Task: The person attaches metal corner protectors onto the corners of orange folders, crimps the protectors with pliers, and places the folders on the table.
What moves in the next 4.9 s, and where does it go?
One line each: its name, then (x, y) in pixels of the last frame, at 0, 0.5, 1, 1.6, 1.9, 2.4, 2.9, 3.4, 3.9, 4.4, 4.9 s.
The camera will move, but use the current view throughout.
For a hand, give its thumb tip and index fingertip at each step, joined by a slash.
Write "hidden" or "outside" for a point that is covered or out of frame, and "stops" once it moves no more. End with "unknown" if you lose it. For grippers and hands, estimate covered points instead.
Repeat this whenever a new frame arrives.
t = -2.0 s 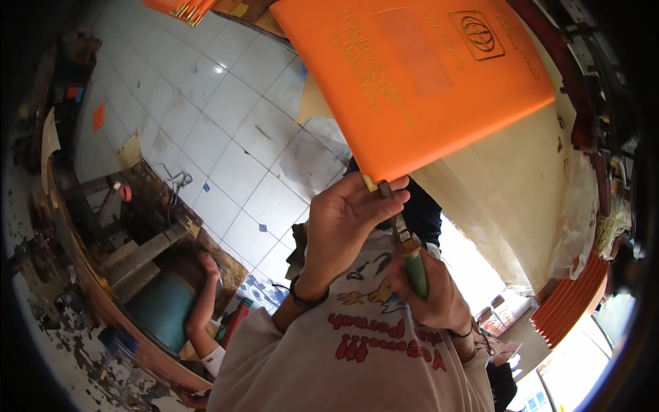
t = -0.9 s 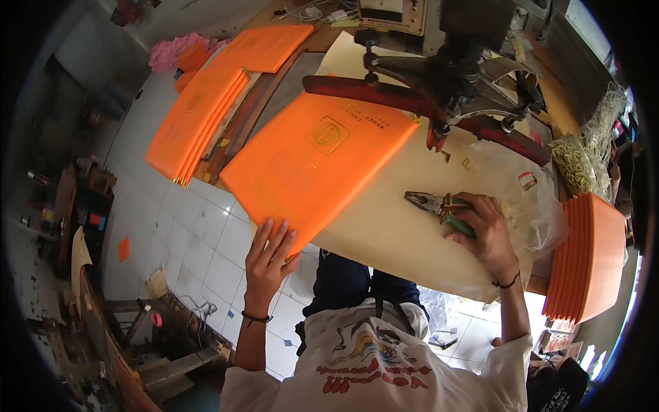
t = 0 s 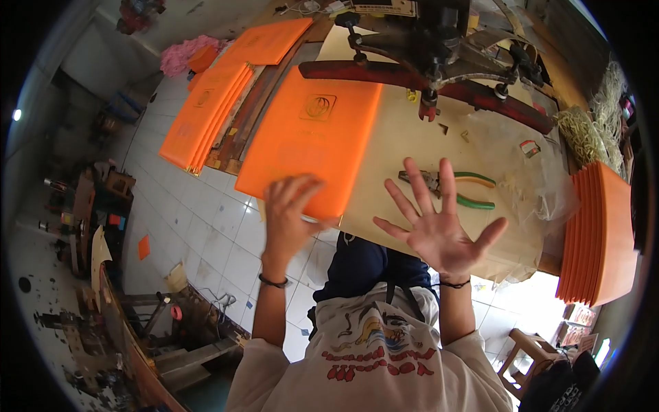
left hand: (332, 214)/(321, 182) (268, 140)/(260, 120) (260, 138)/(255, 124) (262, 138)/(256, 123) (262, 138)/(256, 124) (261, 138)/(256, 127) (261, 137)/(255, 126) (261, 136)/(255, 126) (261, 145)/(255, 133) (337, 232)/(332, 186) (321, 211)/(319, 200)
right hand: (508, 218)/(441, 159) (343, 242)/(336, 194) (337, 232)/(320, 187) (339, 228)/(330, 176) (343, 220)/(330, 175) (345, 218)/(331, 174) (344, 217)/(332, 173) (345, 220)/(331, 174) (343, 225)/(332, 174) (347, 221)/(340, 167) (346, 212)/(355, 150)

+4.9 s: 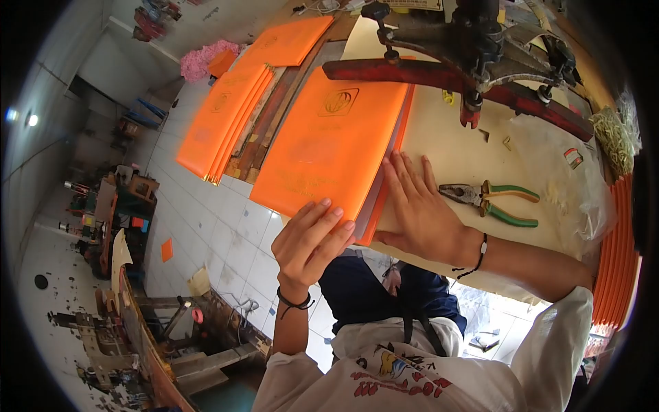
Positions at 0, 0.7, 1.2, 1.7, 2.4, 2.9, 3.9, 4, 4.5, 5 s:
orange folder with gold lettering: (329, 139) (313, 154) (308, 159) (310, 158) (303, 160) (307, 158) (308, 158) (307, 159) (300, 164) (301, 164)
left hand: (352, 232)/(351, 221) (292, 251)/(287, 251) (295, 262)/(280, 251) (300, 259)/(284, 255) (303, 256)/(287, 257) (304, 255)/(287, 258) (303, 255)/(287, 257) (303, 256)/(287, 257) (303, 262)/(286, 255) (291, 262)/(290, 236)
right hand: (380, 231)/(391, 161) (380, 240)/(375, 226) (379, 242)/(374, 239) (381, 242)/(374, 237) (366, 233)/(341, 200) unknown

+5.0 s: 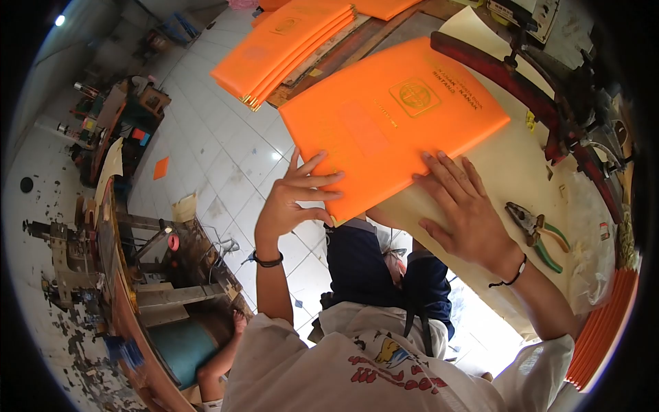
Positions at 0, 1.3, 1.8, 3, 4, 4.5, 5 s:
orange folder with gold lettering: (386, 121) (383, 119) (371, 118) (368, 117) (368, 116) (374, 111) (375, 117)
gold metal corner protector: (335, 221) (350, 224) (352, 225) (362, 224) (361, 222) stops
left hand: (331, 225)/(341, 195) (349, 229)/(355, 203) (343, 228)/(356, 190) (353, 226)/(357, 186) (351, 221)/(359, 185) (350, 218)/(359, 184) (347, 220)/(351, 178)
right hand: (430, 221)/(423, 176) (428, 220)/(424, 172) (367, 220)/(363, 183) (374, 215)/(366, 173) (377, 214)/(363, 171) (377, 217)/(363, 173) (393, 226)/(386, 184)

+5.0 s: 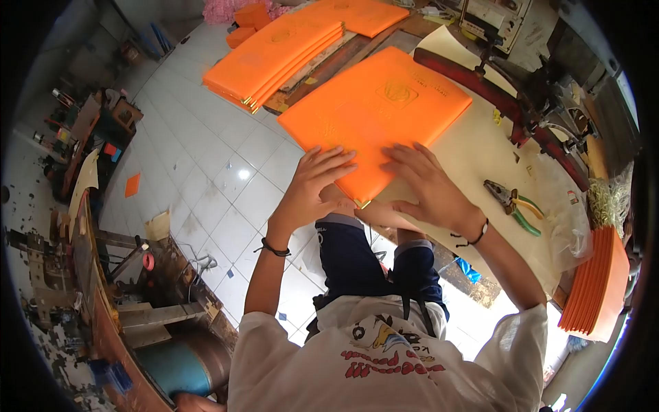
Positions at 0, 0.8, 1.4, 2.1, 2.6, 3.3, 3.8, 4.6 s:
orange folder with gold lettering: (374, 115) (371, 119) (377, 113) (382, 117) (390, 117) (378, 114) (386, 139) (383, 148)
green-handled pliers: (512, 202) (512, 202) (513, 204) (512, 203) (512, 204) (476, 253) (461, 272) (459, 280)
gold metal corner protector: (361, 205) (398, 213) (404, 208) (406, 210) (412, 208) (415, 203) (441, 221) (440, 223)
left hand: (353, 204)/(355, 166) (380, 225)/(367, 210) (360, 224)/(359, 196) (367, 227)/(368, 197) (377, 231)/(379, 196) (385, 177)/(388, 164) (415, 206)/(423, 205) (412, 211)/(422, 210)
right hand: (394, 206)/(387, 168) (520, 231)/(530, 208) (516, 234)/(531, 218) (517, 232)/(532, 219) (517, 235)/(530, 221) (463, 275)/(449, 277) (439, 309)/(443, 289) (436, 316)/(435, 297)

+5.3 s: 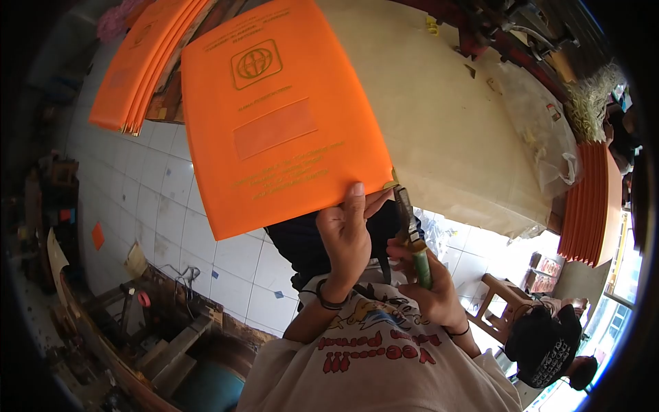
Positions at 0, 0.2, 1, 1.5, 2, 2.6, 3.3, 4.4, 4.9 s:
green-handled pliers: (414, 242) (399, 251) (404, 243) (403, 243) (407, 243) (405, 243) (402, 243) (410, 241) (408, 242)
right hand: (404, 289)/(392, 255) (395, 295)/(380, 258) (397, 287)/(382, 259) (394, 274)/(395, 261) (391, 262)/(399, 256) (390, 277)/(388, 257) (393, 272)/(391, 251) (398, 278)/(391, 260) (398, 275)/(395, 264)

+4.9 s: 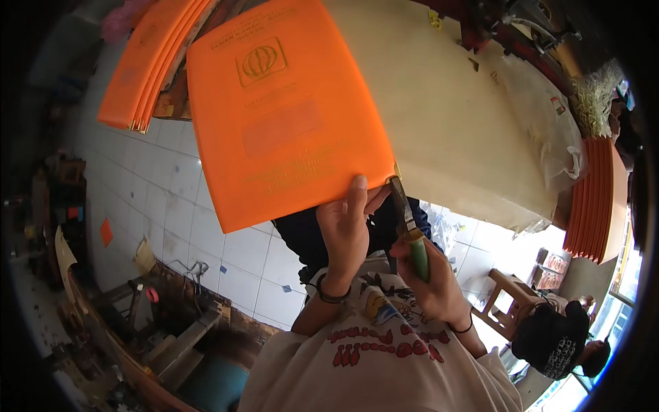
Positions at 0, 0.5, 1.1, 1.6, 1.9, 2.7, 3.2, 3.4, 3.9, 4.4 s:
right hand: (403, 267)/(400, 256) (403, 260)/(410, 240) (404, 256)/(408, 238) (400, 270)/(394, 248) (399, 268)/(394, 242) (395, 261)/(397, 252) (399, 259)/(397, 249) (410, 261)/(401, 244) (409, 266)/(400, 244) (401, 264)/(395, 248)

